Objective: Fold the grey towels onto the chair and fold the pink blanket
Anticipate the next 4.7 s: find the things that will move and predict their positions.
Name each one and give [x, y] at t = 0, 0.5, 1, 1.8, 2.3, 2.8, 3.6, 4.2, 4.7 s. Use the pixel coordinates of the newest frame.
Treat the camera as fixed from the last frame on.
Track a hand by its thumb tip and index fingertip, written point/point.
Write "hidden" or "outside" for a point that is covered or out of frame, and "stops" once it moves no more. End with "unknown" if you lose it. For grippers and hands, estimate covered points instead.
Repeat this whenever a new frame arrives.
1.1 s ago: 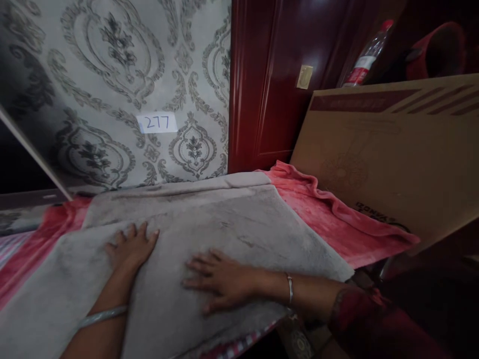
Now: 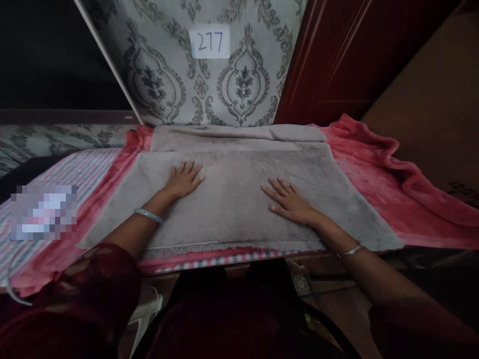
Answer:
left hand: [201, 177]/[200, 166] [187, 232]/[193, 210] [184, 240]/[193, 218] [140, 230]/[132, 213] [124, 246]/[111, 233] [145, 220]/[144, 207] [121, 252]/[128, 239] [115, 256]/[125, 244] [109, 254]/[117, 256]
right hand: [267, 207]/[261, 188] [245, 215]/[234, 194] [216, 250]/[200, 228] [192, 226]/[182, 207] [191, 284]/[165, 263] [174, 212]/[167, 195] [163, 229]/[160, 228] [160, 249]/[153, 254] [158, 252]/[152, 259]

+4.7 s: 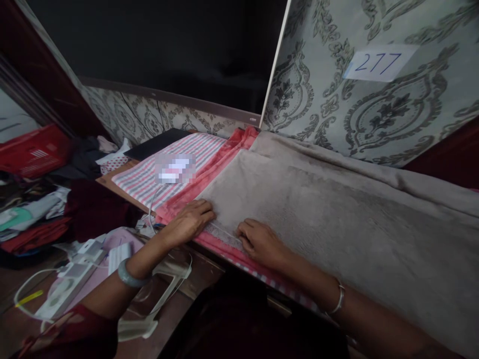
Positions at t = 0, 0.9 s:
left hand: [211, 219]/[213, 223] [239, 188]/[245, 184]
right hand: [243, 240]/[238, 243] [223, 255]/[211, 231]

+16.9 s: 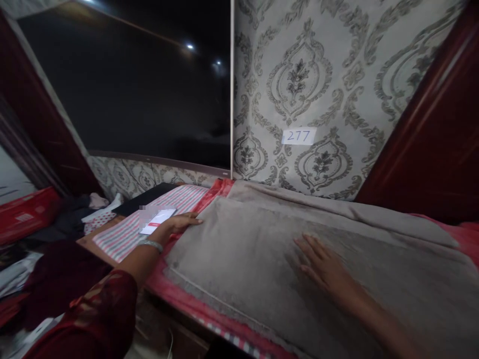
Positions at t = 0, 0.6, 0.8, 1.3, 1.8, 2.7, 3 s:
grey towel: [299, 267] [288, 265] [286, 265] [295, 267] [287, 264] [292, 267] [292, 264]
left hand: [207, 223]/[207, 221] [211, 221]/[219, 212] [249, 211]/[256, 198] [333, 261]/[331, 256] [264, 216]/[264, 211] [271, 219]/[265, 209] [273, 221]/[265, 207]
right hand: [300, 264]/[293, 243] [285, 279]/[277, 256] [304, 253]/[294, 240] [330, 248]/[316, 245] [334, 251]/[332, 251] [337, 254]/[335, 240] [331, 248]/[321, 230]

